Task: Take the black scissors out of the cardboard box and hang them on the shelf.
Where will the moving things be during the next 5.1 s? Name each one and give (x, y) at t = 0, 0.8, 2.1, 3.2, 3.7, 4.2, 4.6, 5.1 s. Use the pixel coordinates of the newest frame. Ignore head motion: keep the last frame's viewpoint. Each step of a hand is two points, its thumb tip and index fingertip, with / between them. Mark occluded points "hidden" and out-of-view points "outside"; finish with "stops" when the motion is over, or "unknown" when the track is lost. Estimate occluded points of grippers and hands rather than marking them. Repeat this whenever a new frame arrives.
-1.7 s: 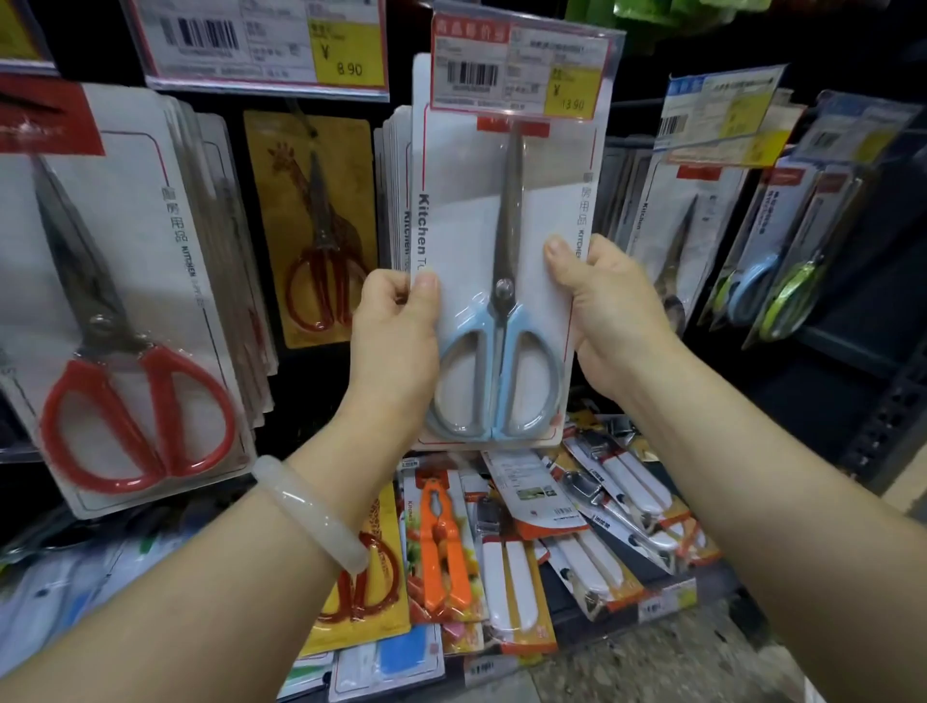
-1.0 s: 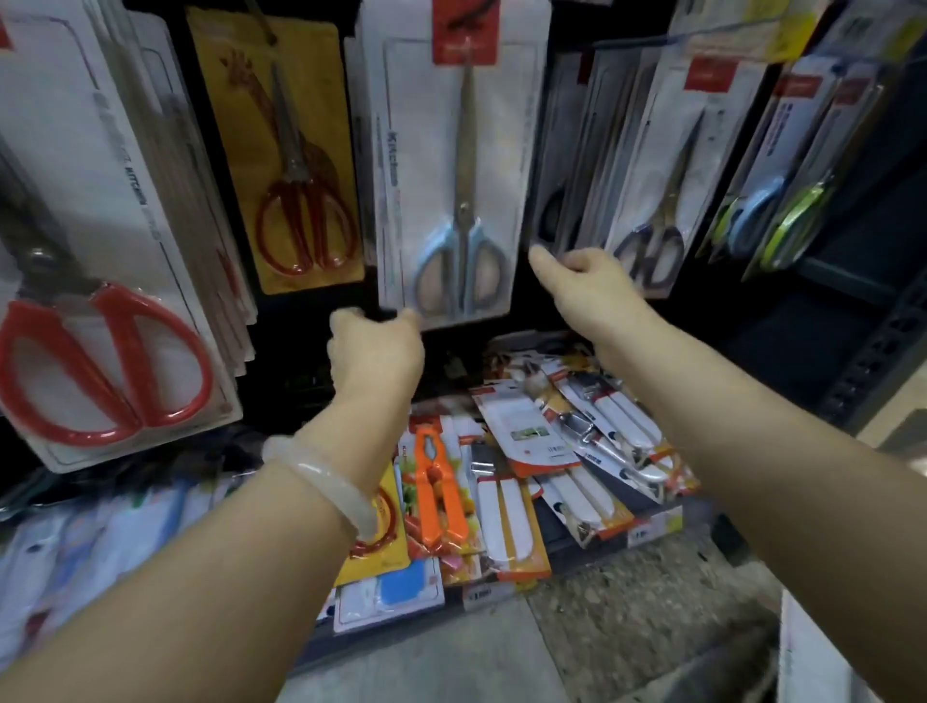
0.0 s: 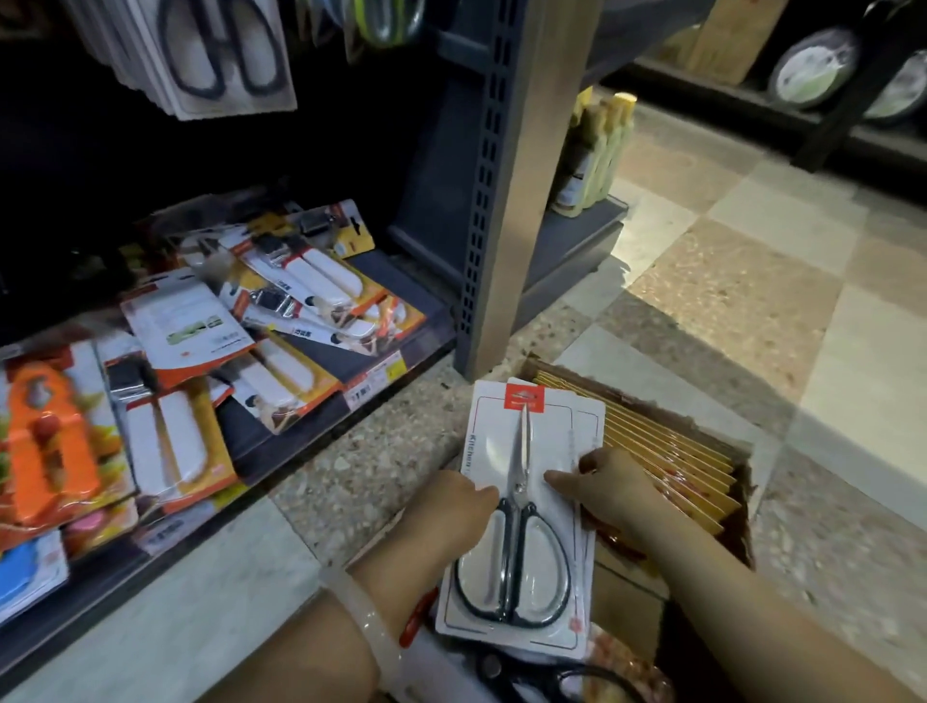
black-and-white-handled scissors pack: (520, 510) (401, 459) outside outside outside outside outside outside
black-and-white-handled scissors pack: hidden (534, 507) outside hidden hidden hidden hidden hidden
left hand: (491, 486)/(486, 517) (370, 443)/(377, 441) outside outside outside unknown
right hand: (548, 472)/(561, 484) (587, 448)/(612, 448) outside outside outside outside outside outside

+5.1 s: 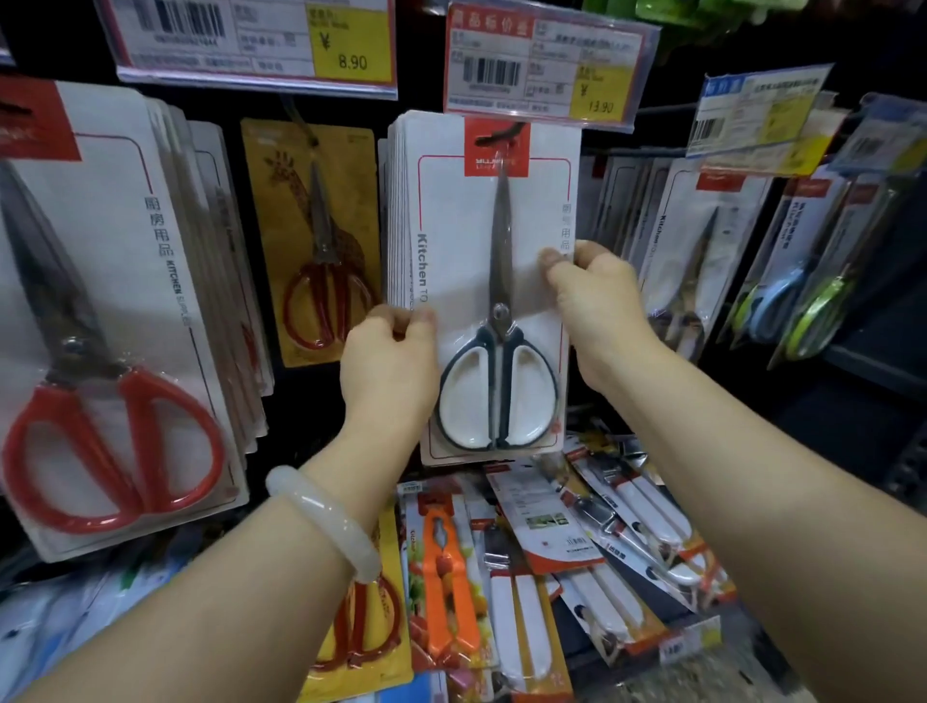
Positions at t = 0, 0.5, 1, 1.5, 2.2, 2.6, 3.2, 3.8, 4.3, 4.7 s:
black-and-white-handled scissors pack: (492, 290) (444, 283) stops
black kitchen shears pack: hidden hidden outside outside outside outside outside (673, 452) (623, 419) (625, 416)
black kitchen shears pack: hidden hidden hidden hidden outside outside outside (877, 519) (727, 266) (675, 252)
left hand: (421, 294)/(430, 320) (477, 542)/(438, 531) outside outside outside outside outside (603, 459)/(626, 442) (563, 436)/(586, 422) (576, 431)/(594, 412)
right hand: (543, 247)/(529, 253) (621, 490)/(625, 484) outside outside outside outside outside (846, 494)/(833, 498) (714, 294)/(708, 286) (675, 283)/(677, 275)

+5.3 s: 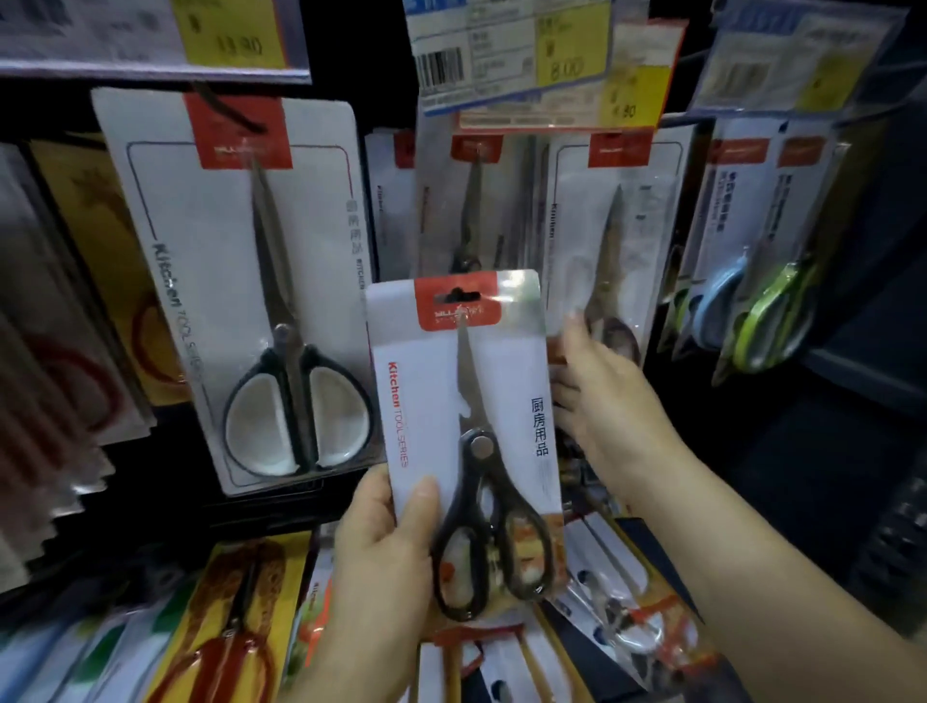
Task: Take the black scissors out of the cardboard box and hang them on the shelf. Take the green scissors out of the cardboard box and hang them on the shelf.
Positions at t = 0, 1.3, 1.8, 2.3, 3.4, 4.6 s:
black kitchen shears pack: (471, 442) (516, 280) (511, 281) (521, 282) (471, 358) (471, 358)
left hand: (428, 471)/(447, 455) (459, 326)/(486, 310) (448, 313)/(476, 300) (455, 311)/(485, 307) (548, 647)/(524, 619) outside
right hand: (542, 302)/(513, 340) (579, 244)/(581, 222) (562, 239)/(556, 217) (575, 233)/(563, 228) (602, 588)/(598, 576) outside

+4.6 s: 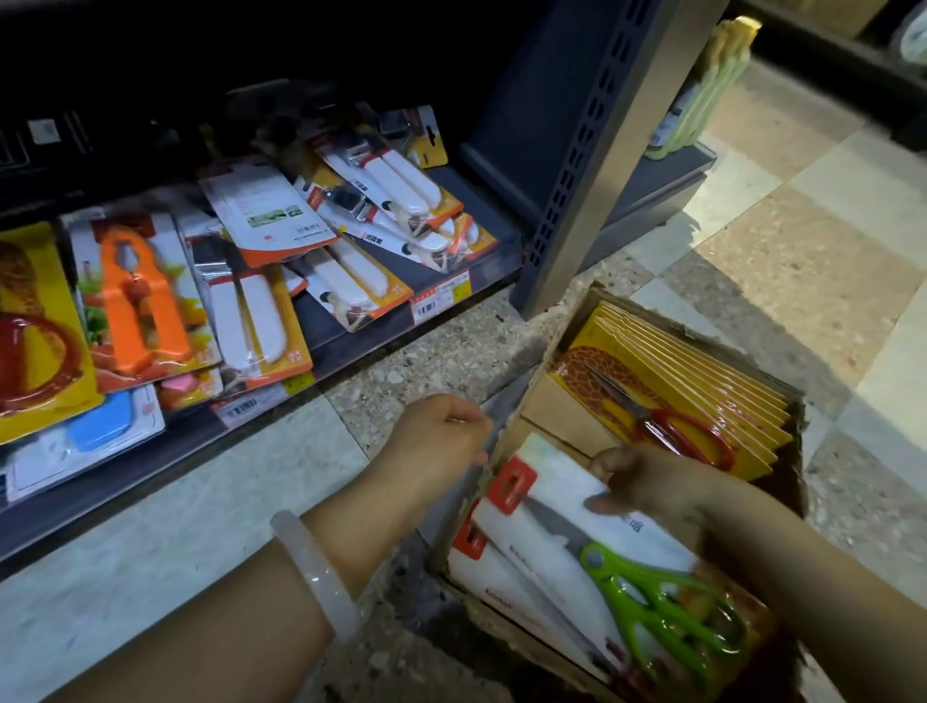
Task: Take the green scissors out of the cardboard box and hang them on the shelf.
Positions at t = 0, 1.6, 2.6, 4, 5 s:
green-handled scissors pack: (608, 568) (412, 291) outside outside outside
green-handled scissors pack: (521, 602) (640, 502) outside outside hidden
left hand: (488, 417)/(494, 414) (386, 294)/(388, 269) outside outside outside
right hand: (578, 513)/(591, 498) (626, 466)/(619, 459) outside outside outside

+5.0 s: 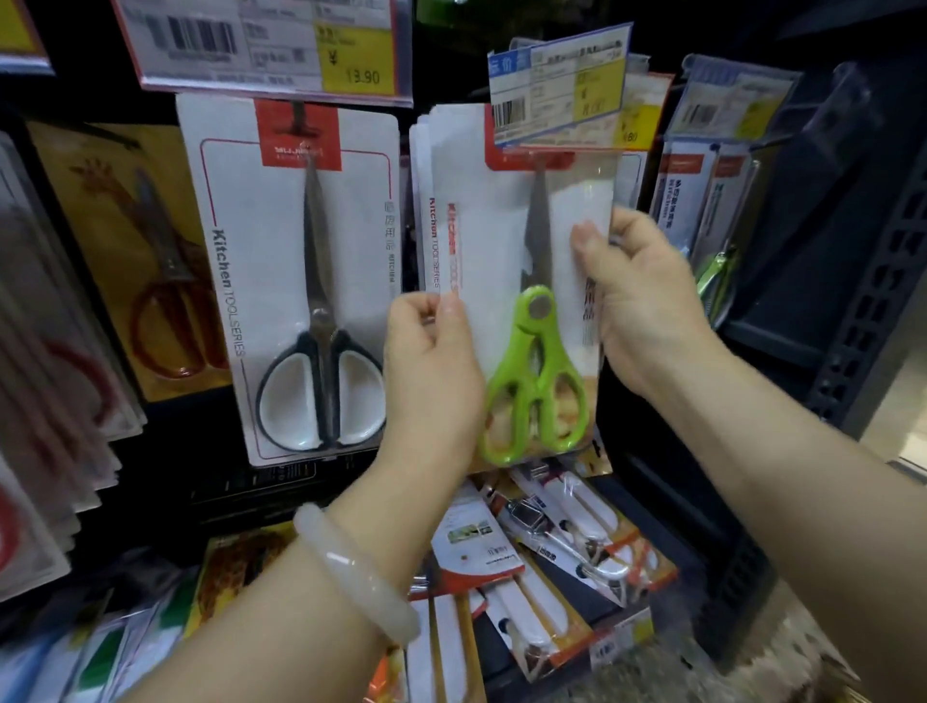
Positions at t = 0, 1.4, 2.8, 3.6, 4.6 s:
green-handled scissors pack: (524, 290) (575, 408) (575, 408) (575, 408) hidden
green-handled scissors pack: outside outside outside outside (409, 445)
green-handled scissors pack: hidden outside outside outside (556, 324)
left hand: (445, 288)/(460, 301) outside outside (711, 682)/(707, 662) (383, 444)/(384, 417)
right hand: (570, 226)/(575, 222) outside outside outside (604, 308)/(589, 302)

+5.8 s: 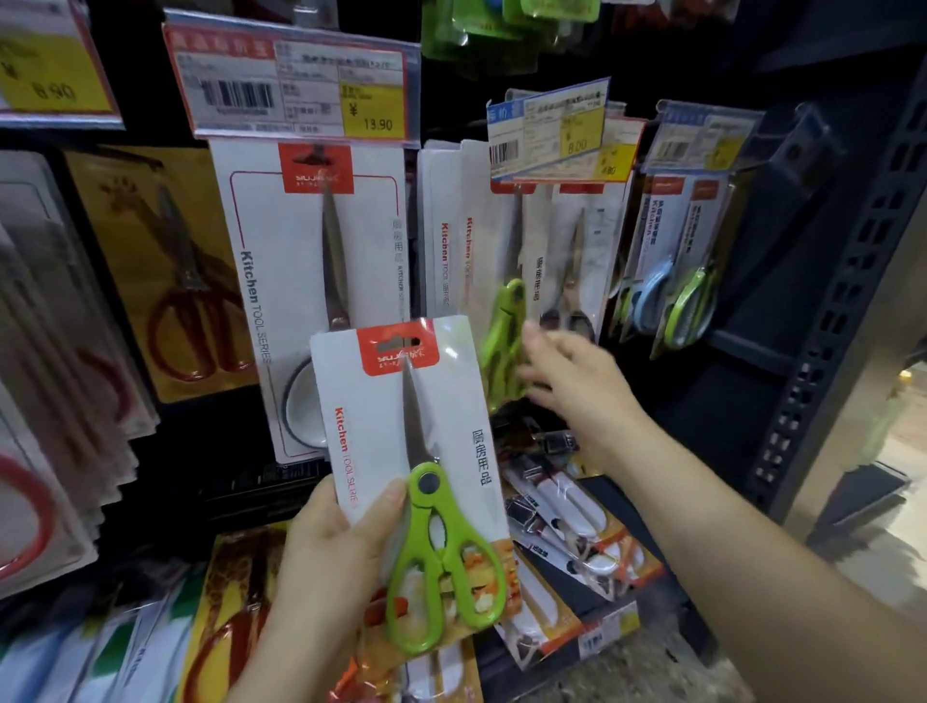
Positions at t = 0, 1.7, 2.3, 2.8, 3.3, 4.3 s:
green-handled scissors pack: (420, 481) (515, 296) (476, 277) hidden hidden hidden
left hand: (401, 481)/(405, 458) (456, 272)/(459, 305) (483, 382)/(454, 383) outside outside outside
right hand: (516, 324)/(513, 342) (540, 272)/(540, 269) (535, 349)/(543, 354) outside outside outside

